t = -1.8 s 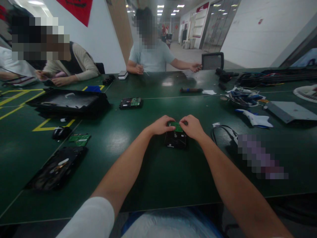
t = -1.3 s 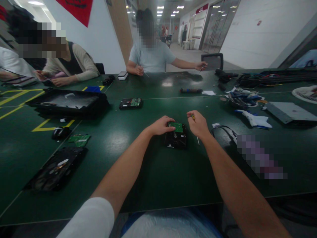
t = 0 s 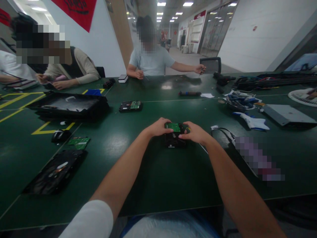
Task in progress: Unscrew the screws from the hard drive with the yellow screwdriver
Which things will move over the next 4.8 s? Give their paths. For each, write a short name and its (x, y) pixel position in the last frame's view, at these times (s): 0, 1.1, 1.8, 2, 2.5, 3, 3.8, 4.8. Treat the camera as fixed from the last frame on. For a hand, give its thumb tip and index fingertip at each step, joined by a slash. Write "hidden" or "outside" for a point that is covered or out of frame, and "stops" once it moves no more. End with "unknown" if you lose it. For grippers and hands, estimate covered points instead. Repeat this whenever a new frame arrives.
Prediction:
yellow and black screwdriver: (202, 146) (184, 108) (183, 109) (183, 108) (182, 110) (183, 109) (182, 110) (181, 112)
right hand: (180, 136)/(183, 124) (182, 102)/(185, 97) (183, 103)/(182, 101) (183, 103)/(182, 102) (182, 104)/(181, 103) (183, 104)/(183, 103) (181, 105)/(181, 104) (180, 108)/(180, 107)

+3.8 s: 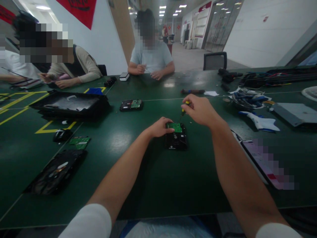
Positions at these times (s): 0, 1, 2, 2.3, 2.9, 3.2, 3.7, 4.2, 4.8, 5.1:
right hand: (183, 105)/(182, 104) (181, 108)/(182, 107) (177, 107)/(182, 107) (176, 106)/(180, 107) (180, 104)/(181, 105) (179, 100)/(180, 105) (180, 102)/(181, 104) (180, 101)/(182, 104) stops

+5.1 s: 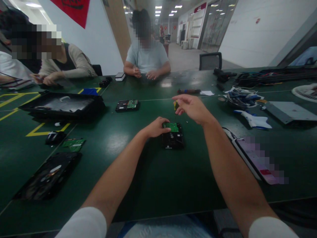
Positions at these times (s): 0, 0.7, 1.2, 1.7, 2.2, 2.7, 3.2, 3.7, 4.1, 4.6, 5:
right hand: (175, 99)/(172, 100) (177, 101)/(175, 101) (177, 99)/(174, 101) (178, 98)/(175, 101) (178, 99)/(175, 101) (177, 100)/(178, 102) (176, 99)/(180, 102) (176, 99)/(178, 103) (177, 97)/(175, 100) (178, 99)/(175, 101) (177, 100)/(179, 103)

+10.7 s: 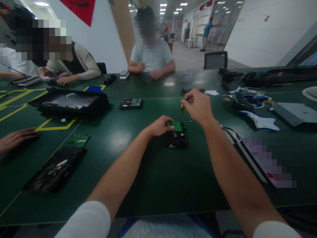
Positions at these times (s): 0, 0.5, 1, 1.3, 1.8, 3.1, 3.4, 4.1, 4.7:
yellow and black screwdriver: (182, 108) (182, 108) (182, 108) (182, 108) (182, 107) hidden (249, 135) (194, 108) (185, 108)

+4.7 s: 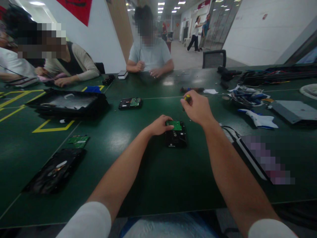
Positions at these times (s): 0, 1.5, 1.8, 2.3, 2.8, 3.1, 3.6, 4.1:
yellow and black screwdriver: (184, 107) (180, 109) stops
right hand: (183, 100)/(183, 98) (178, 104)/(177, 100) (179, 104)/(178, 96) (180, 103)/(179, 98) (179, 105)/(174, 97) (178, 103)/(176, 99) stops

